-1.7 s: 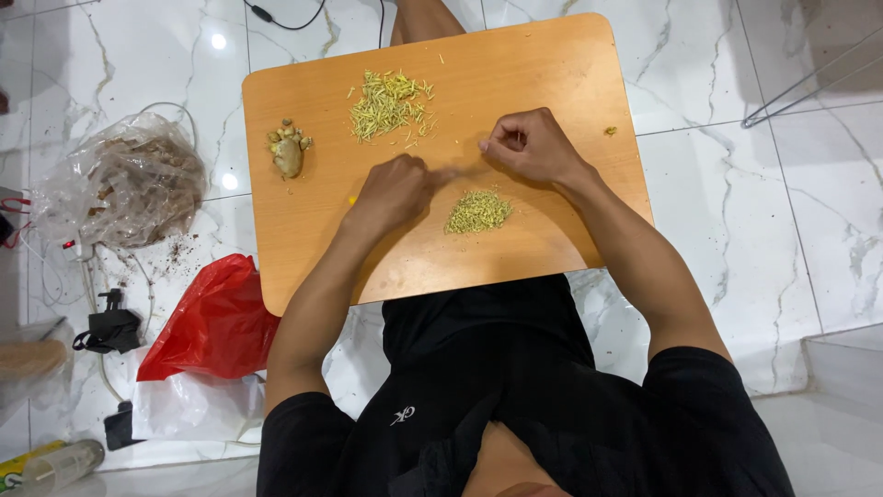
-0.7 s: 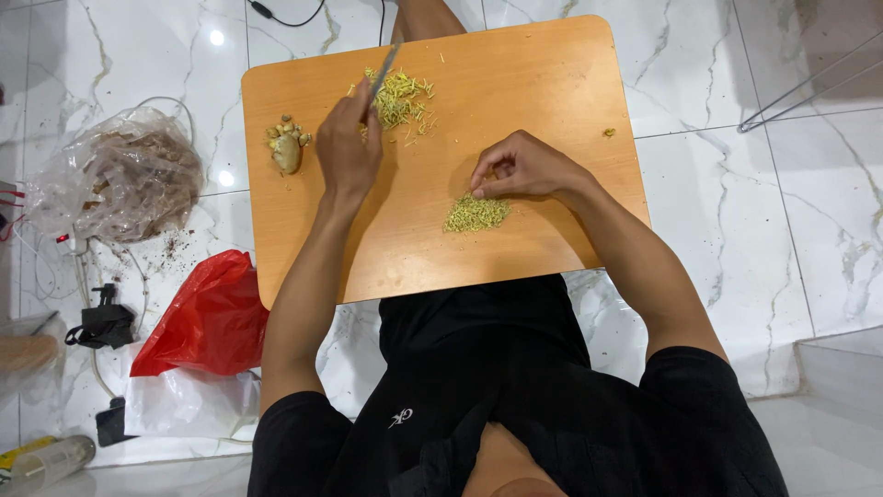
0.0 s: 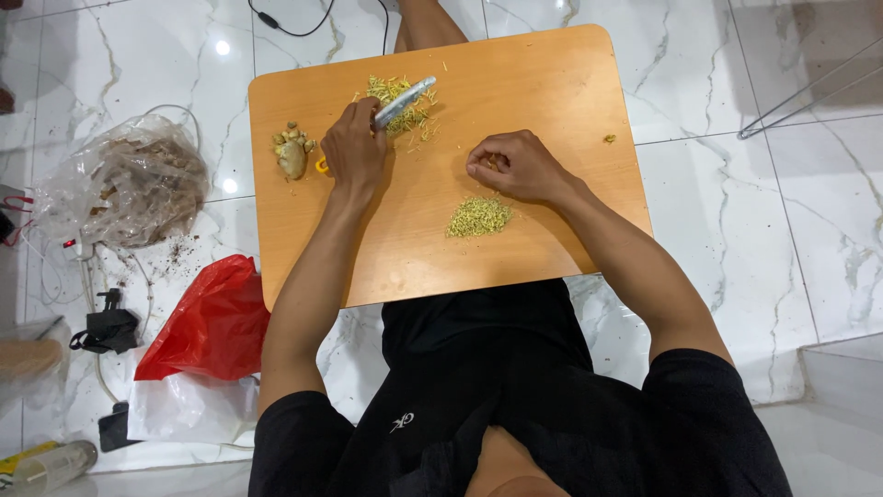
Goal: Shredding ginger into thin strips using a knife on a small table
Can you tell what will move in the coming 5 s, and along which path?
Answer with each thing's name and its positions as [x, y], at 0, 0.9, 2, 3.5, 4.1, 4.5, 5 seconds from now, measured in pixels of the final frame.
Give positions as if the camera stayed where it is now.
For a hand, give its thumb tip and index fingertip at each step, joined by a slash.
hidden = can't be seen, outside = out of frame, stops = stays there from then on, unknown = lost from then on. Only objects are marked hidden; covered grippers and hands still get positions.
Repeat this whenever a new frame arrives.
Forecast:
yellow-handled knife: [381, 119] [373, 118] [370, 119] [452, 171] [449, 167] [459, 169] [448, 156]
left hand: [376, 125]/[378, 108] [368, 123]/[371, 104] [360, 128]/[361, 116] [452, 161]/[463, 152] [442, 158]/[463, 144] [456, 151]/[466, 150] [458, 149]/[468, 140]
right hand: [478, 171]/[475, 169] [479, 166]/[476, 163] [480, 166]/[477, 161] [471, 154]/[464, 148] stops

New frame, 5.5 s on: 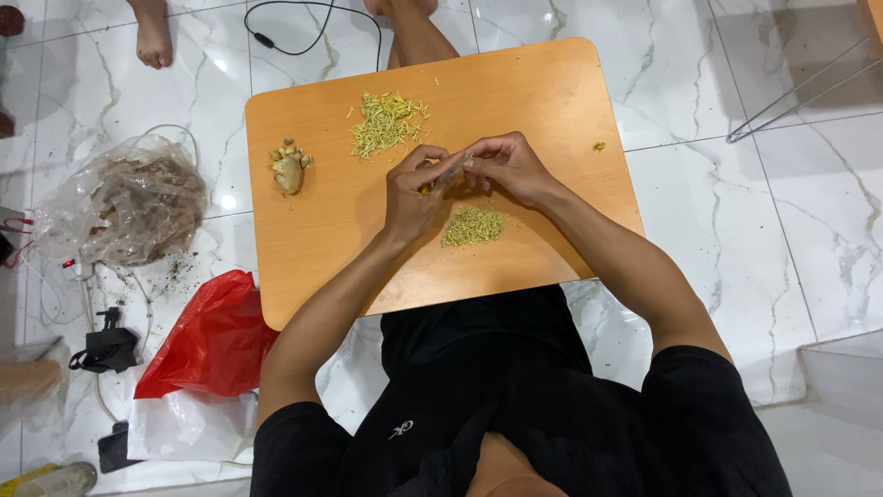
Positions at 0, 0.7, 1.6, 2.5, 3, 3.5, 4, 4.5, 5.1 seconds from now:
left hand: [464, 170]/[469, 151] [466, 177]/[465, 171] [461, 178]/[467, 170] [455, 179]/[458, 171] [452, 172]/[457, 166] [450, 167]/[455, 167] [459, 173]/[463, 168] [450, 184]/[457, 173] [439, 205]/[447, 157]

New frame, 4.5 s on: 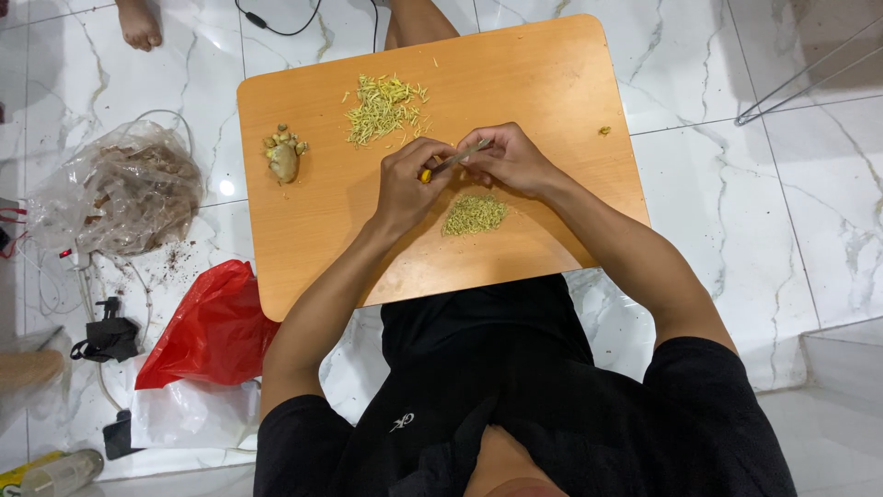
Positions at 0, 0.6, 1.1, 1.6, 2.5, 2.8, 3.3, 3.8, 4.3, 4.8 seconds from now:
yellow-handled knife: [450, 162] [434, 160] [440, 178] [437, 182] stops
left hand: [449, 165]/[456, 153] [438, 187]/[445, 136] [437, 194]/[446, 159] [440, 195]/[446, 157] [439, 194]/[448, 151] [438, 196]/[447, 154] [445, 194]/[450, 157] [447, 193]/[453, 157] [447, 192]/[454, 159] [445, 196]/[452, 165]

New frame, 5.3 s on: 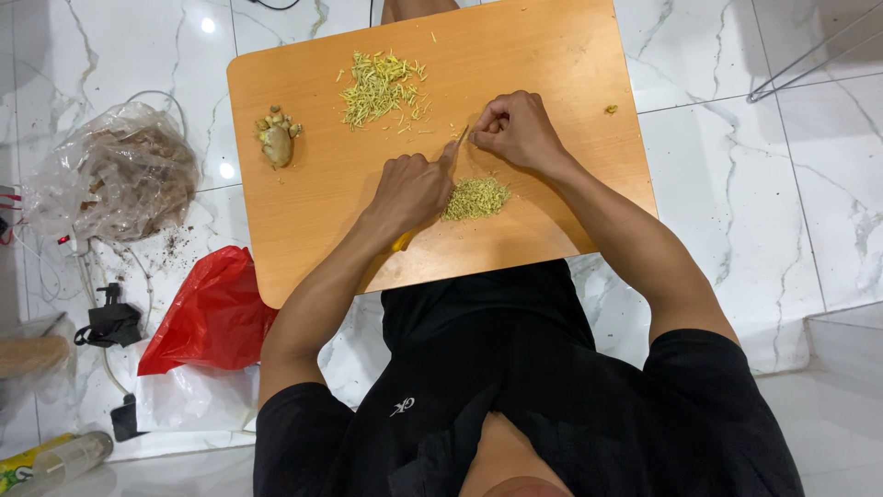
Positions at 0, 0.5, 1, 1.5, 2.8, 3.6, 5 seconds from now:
yellow-handled knife: [441, 168] [437, 169] [430, 170] [443, 151] [406, 103] [429, 118] [450, 150]
left hand: [443, 179]/[452, 147] [436, 173]/[448, 144] [444, 169]/[453, 162] [437, 156]/[447, 149] [402, 114]/[406, 102] [426, 135]/[430, 125] [440, 165]/[450, 140]
right hand: [480, 146]/[477, 135] [477, 133]/[478, 135] [488, 118]/[484, 121] [490, 142]/[489, 133] [478, 118]/[470, 106] [463, 149]/[464, 143] [474, 142]/[475, 135]

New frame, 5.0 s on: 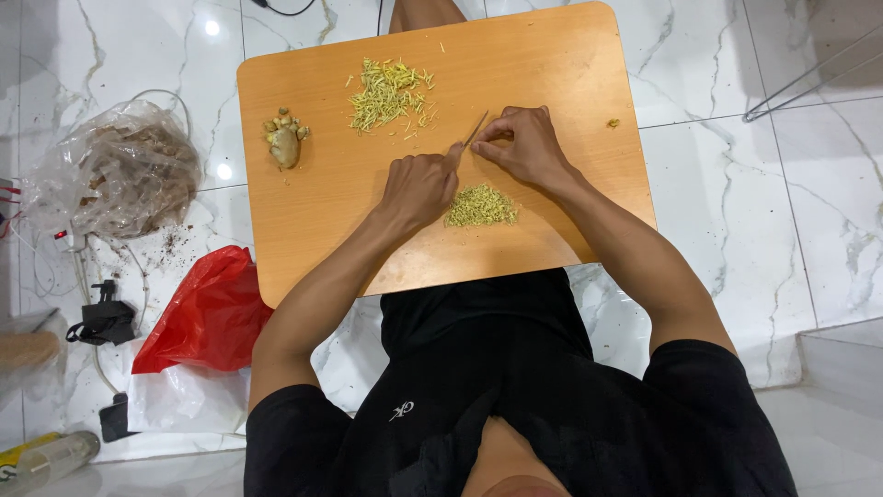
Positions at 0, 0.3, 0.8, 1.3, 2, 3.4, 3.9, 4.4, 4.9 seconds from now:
yellow-handled knife: [457, 157] [458, 155] [458, 157] [459, 157] [463, 157] [390, 112] [395, 106] [448, 161] [452, 173]
left hand: [447, 172]/[457, 148] [450, 172]/[460, 145] [448, 174]/[460, 148] [451, 174]/[462, 145] [453, 175]/[463, 151] [385, 110]/[390, 100] [391, 100]/[395, 93] [451, 135]/[464, 134] [460, 148]/[465, 144]
right hand: [480, 150]/[481, 144] [479, 153]/[479, 145] [487, 155]/[485, 146] [486, 154]/[486, 145] [488, 152]/[485, 149] [481, 130]/[478, 124] [483, 128]/[476, 123] [469, 142]/[461, 139] [473, 149]/[468, 142]

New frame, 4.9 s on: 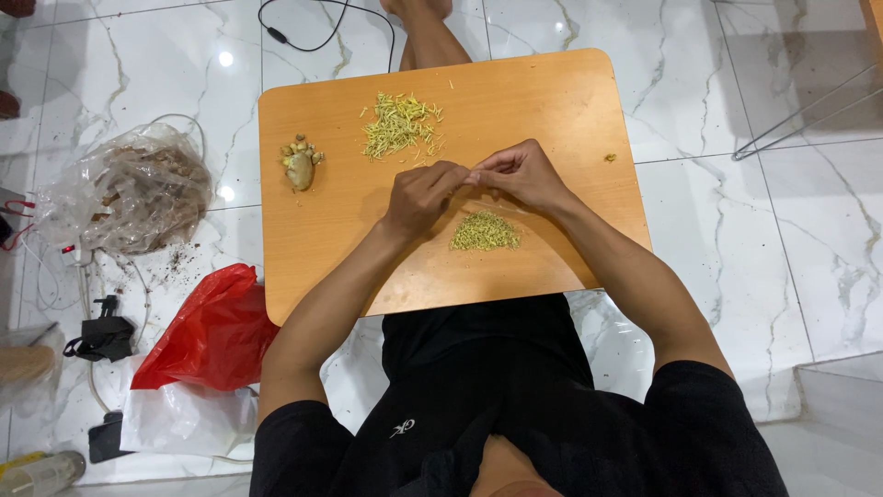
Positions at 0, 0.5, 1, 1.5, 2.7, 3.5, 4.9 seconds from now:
yellow-handled knife: [458, 202] [458, 203] [456, 207] [452, 205] [454, 202] [452, 203] [442, 177]
left hand: [466, 179]/[471, 176] [470, 177]/[474, 175] [469, 176]/[479, 173] [465, 175]/[473, 172] [463, 177]/[469, 173] [461, 175]/[465, 175] [449, 172]/[437, 150]

